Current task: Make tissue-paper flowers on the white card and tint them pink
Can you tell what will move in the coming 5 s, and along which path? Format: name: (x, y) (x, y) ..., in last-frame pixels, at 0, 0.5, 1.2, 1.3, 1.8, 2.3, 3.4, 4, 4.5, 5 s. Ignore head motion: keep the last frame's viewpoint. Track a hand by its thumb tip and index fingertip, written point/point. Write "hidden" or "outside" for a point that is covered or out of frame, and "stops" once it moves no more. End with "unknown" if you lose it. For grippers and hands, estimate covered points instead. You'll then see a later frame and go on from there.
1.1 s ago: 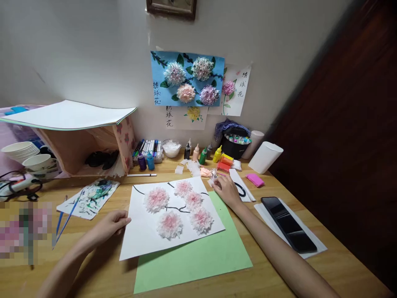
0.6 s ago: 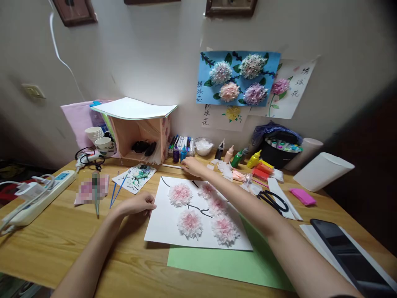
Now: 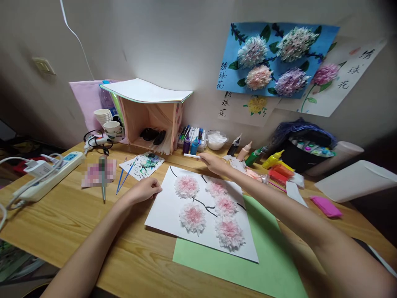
white marker pen: (195, 156) (200, 159) (198, 157) (198, 157) (199, 158) (204, 150) (218, 165) stops
right hand: (201, 159)/(198, 162) (203, 162)/(203, 167) (203, 160)/(201, 164) (201, 161)/(199, 164) (202, 161)/(200, 164) (204, 155)/(202, 159) (204, 167)/(212, 171) stops

